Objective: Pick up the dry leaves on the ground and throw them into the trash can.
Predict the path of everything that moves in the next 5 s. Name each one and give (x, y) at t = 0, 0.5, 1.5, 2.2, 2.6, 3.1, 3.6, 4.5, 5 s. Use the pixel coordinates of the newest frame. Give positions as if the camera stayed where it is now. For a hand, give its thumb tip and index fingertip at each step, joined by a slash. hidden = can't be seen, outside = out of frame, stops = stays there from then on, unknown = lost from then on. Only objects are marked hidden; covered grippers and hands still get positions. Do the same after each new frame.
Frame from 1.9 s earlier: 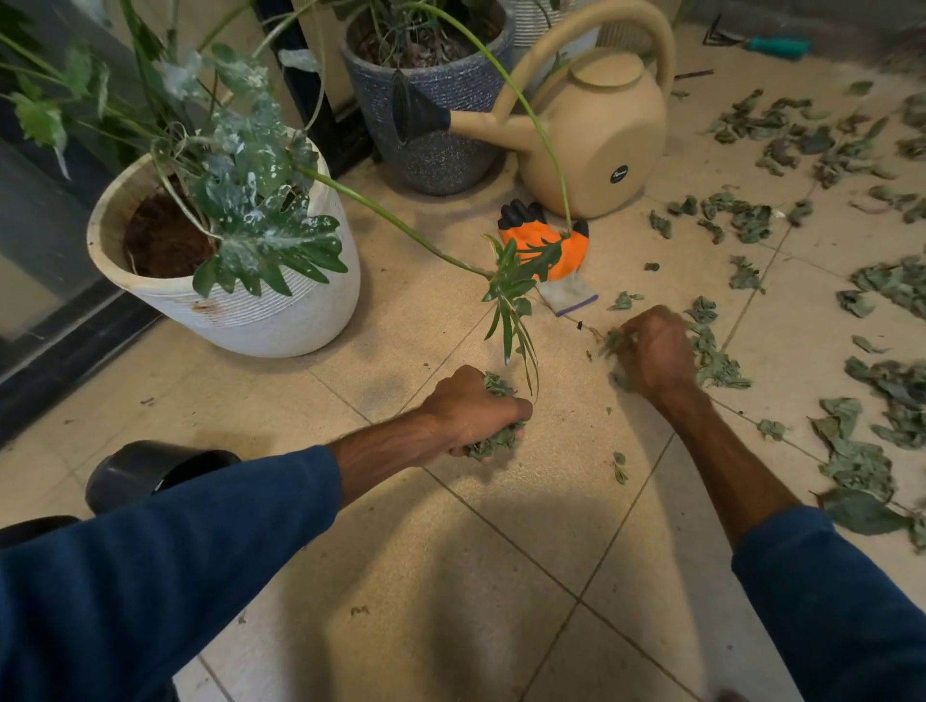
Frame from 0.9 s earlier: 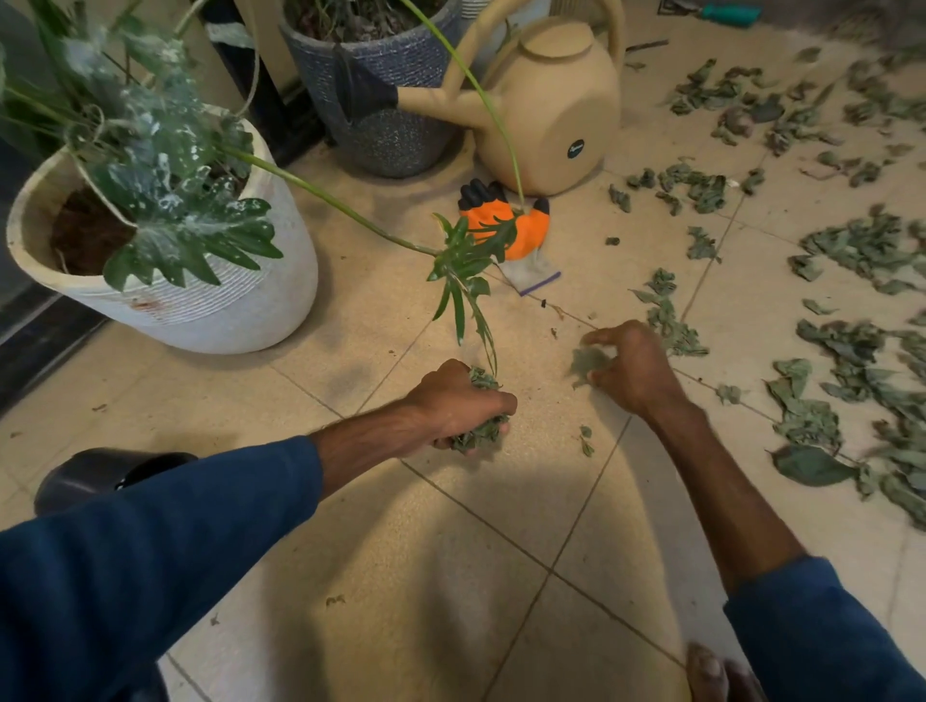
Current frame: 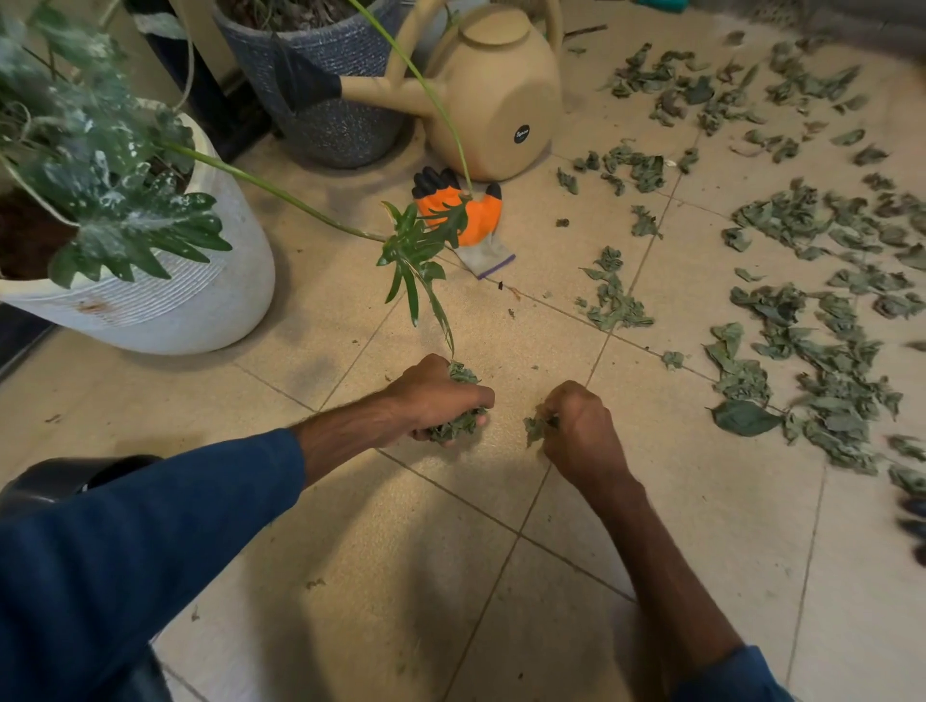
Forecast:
handful of dry leaves: (454, 408) (449, 405) (447, 397) (73, 360) outside hidden hidden hidden hidden
small bunch of dry leaves: (538, 426) (552, 410) (533, 418) (209, 396) outside outside hidden hidden hidden
left hand: (496, 403)/(470, 398) (486, 401)/(470, 403) (479, 393)/(466, 398) (102, 318)/(118, 334) outside unknown
right hand: (549, 438)/(543, 420) (561, 418)/(554, 404) (540, 430)/(533, 417) (193, 399)/(186, 379) outside outside unknown

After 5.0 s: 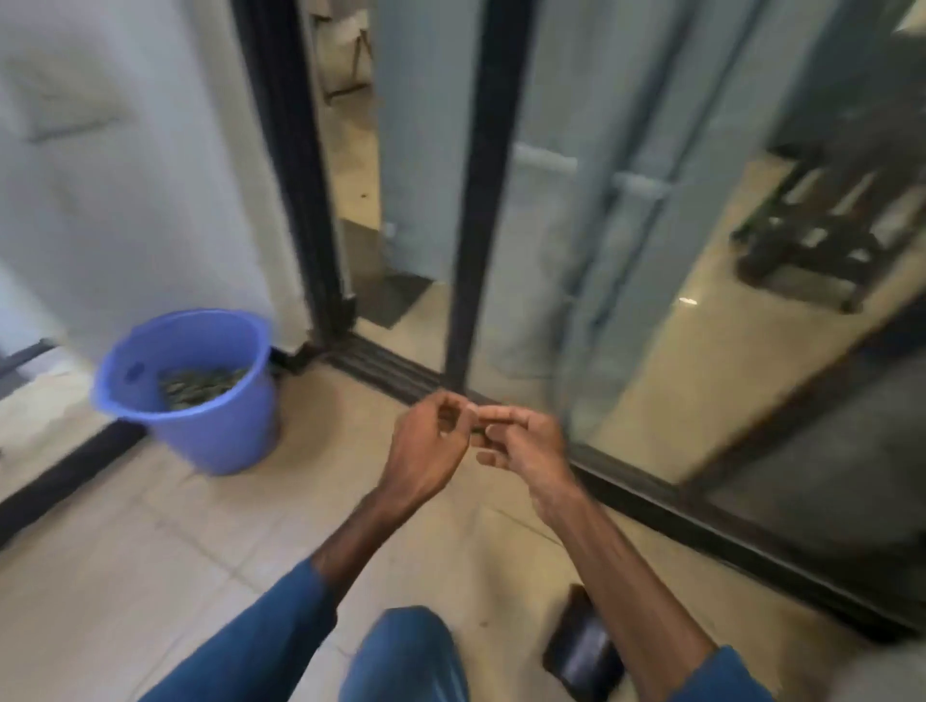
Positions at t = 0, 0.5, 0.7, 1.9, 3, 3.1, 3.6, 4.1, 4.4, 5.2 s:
left hand: (471, 410)/(472, 413) outside outside unknown
right hand: (491, 437)/(474, 422) outside outside unknown

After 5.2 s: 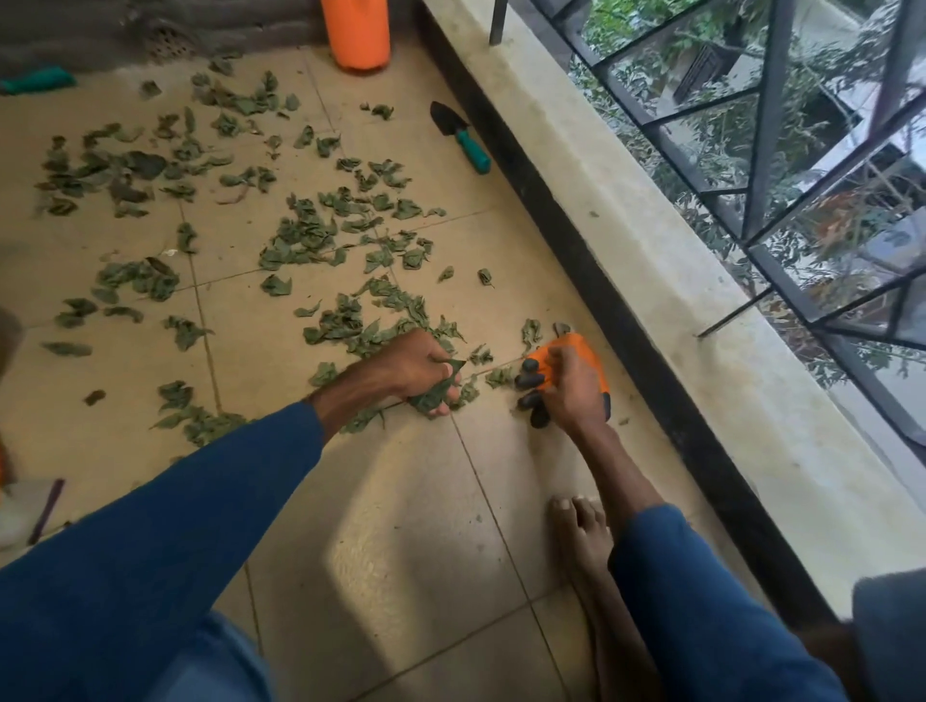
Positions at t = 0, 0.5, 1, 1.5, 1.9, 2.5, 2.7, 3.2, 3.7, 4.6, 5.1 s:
orange gardening glove: (567, 373) (602, 399) (594, 391) stops
broad dark green leaf: (434, 391) (431, 385) (419, 387) (413, 390) (396, 385) (385, 370) (358, 353) (352, 357) (350, 360) (361, 365) (364, 372)
bunch of curled dry leaves: hidden (530, 336) (530, 336) (530, 337) (521, 330) (477, 310) (415, 293) (340, 320) (353, 351) (368, 354) (372, 359)
left hand: (450, 370)/(452, 386) (450, 364)/(454, 379) (439, 368)/(444, 382) (431, 371)/(435, 386) (414, 360)/(418, 367) (397, 343)/(405, 354) (359, 329)/(375, 334) (324, 304)/(362, 321) (347, 336)/(366, 337) (373, 314)/(382, 337) (377, 323)/(389, 346)
right hand: (547, 384)/(539, 366) (551, 394)/(543, 373) (544, 352)/(541, 362) (540, 343)/(543, 355) (525, 330)/(525, 331) (483, 316)/(484, 314) (421, 303)/(438, 284) (339, 337)/(347, 327) (460, 339)/(450, 335) (472, 408)/(463, 404) (476, 380)/(476, 371)

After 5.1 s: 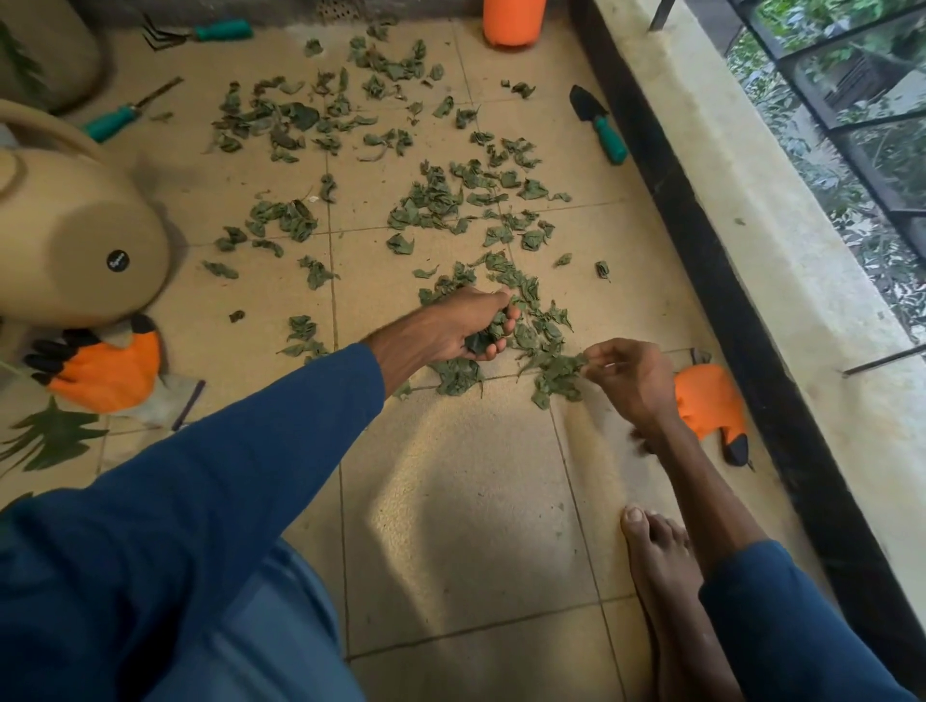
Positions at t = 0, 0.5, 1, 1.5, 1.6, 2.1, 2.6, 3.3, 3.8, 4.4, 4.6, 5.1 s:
bunch of curled dry leaves: (496, 327) (494, 330) (497, 331) (497, 333) (500, 331) (491, 332) (492, 334) (489, 339) (485, 338) (483, 339) stops
small clump of dry leaves: hidden hidden hidden hidden hidden hidden (562, 387) (571, 396) (524, 422) (519, 416) (521, 418) (533, 399)
left hand: (506, 293)/(515, 318) (505, 304)/(514, 324) (509, 312)/(520, 325) (502, 310)/(520, 331) (507, 304)/(533, 334) (513, 283)/(526, 315) (500, 295)/(511, 330) (504, 304)/(511, 337) (497, 307)/(505, 339) stops
right hand: (584, 370)/(586, 361) (596, 339)/(587, 329) (584, 314)/(580, 298) (543, 297)/(536, 270) (534, 287)/(529, 260) (504, 321)/(501, 306) (582, 351)/(573, 347) (595, 391)/(581, 384) (533, 417)/(534, 415) (529, 410)/(520, 408) (536, 410)/(527, 403) (546, 398)/(538, 387)

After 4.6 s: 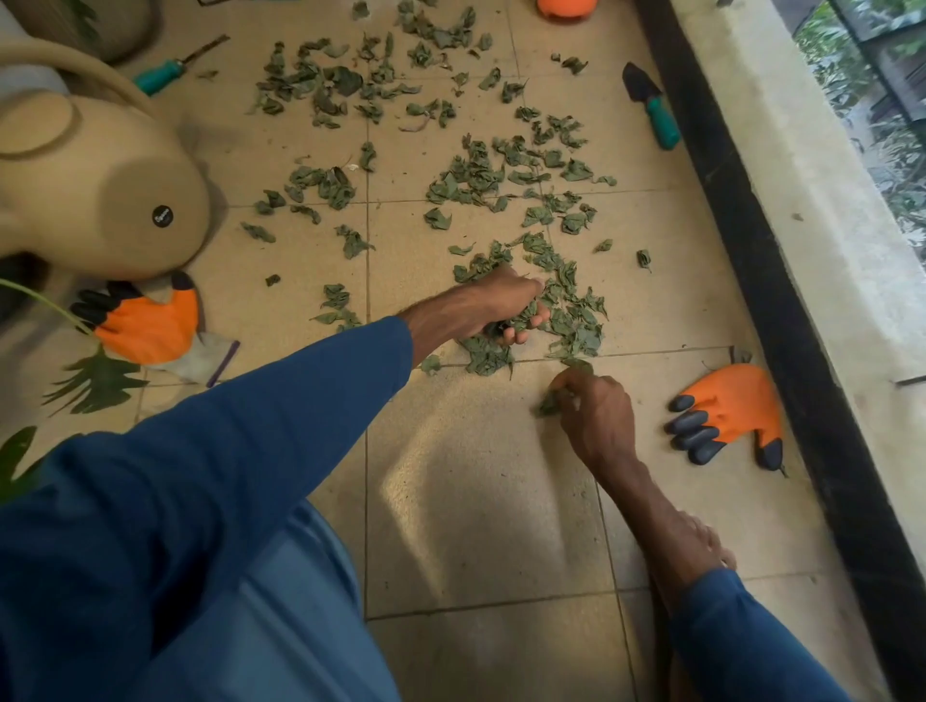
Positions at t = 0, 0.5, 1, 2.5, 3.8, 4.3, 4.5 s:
small clump of dry leaves: (550, 402) (564, 385) (554, 372) (583, 331) hidden hidden hidden
left hand: (536, 284)/(542, 317) (533, 286)/(537, 318) (533, 287)/(537, 320) (525, 300)/(529, 329) (515, 296)/(530, 309) (524, 297)/(533, 314) (524, 298)/(532, 316)
right hand: (565, 396)/(557, 389) (576, 385)/(569, 374) (562, 372)/(554, 361) (587, 344)/(594, 318) (592, 345)/(573, 320) (582, 346)/(594, 347) (603, 351)/(610, 353)

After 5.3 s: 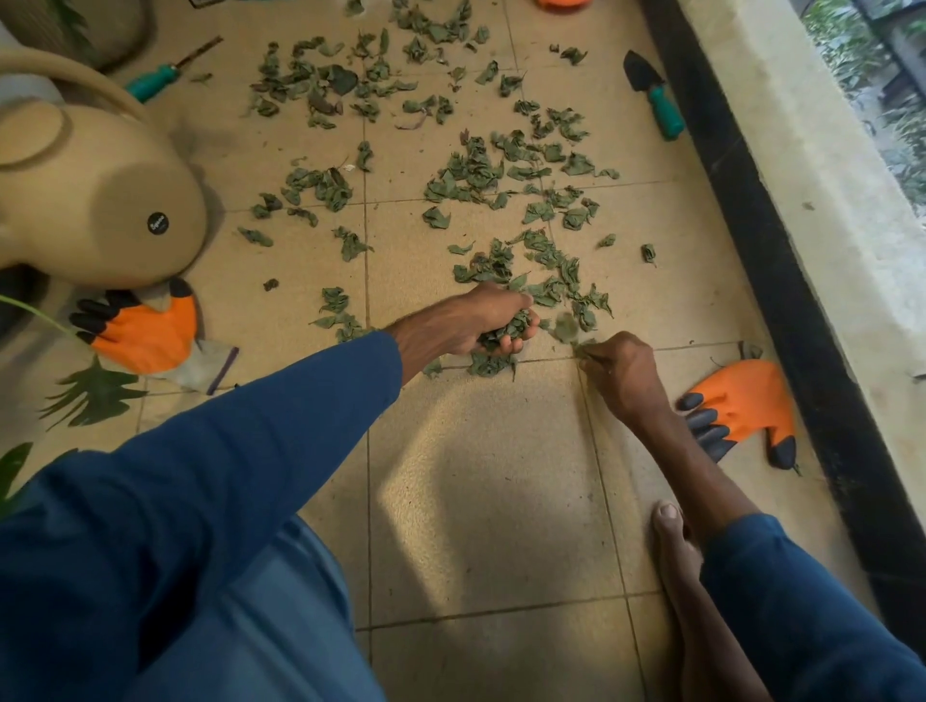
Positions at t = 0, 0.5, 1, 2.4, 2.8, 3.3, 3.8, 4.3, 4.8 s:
small clump of dry leaves: (586, 350) (600, 373) (587, 364) (568, 374) (553, 370) (564, 322) (529, 311) hidden hidden
left hand: (525, 304)/(531, 323) (536, 302)/(542, 322) (527, 304)/(532, 324) (533, 303)/(538, 323) (530, 305)/(534, 325) (529, 303)/(536, 325) (540, 279)/(544, 322) (504, 286)/(512, 308) (510, 305)/(514, 325)
right hand: (585, 359)/(585, 364) (632, 382)/(621, 373) (585, 380)/(593, 356) (582, 391)/(575, 381) (568, 372)/(564, 376) (568, 334)/(577, 319) (535, 317)/(533, 308) (552, 318)/(535, 303) (578, 319)/(586, 316)

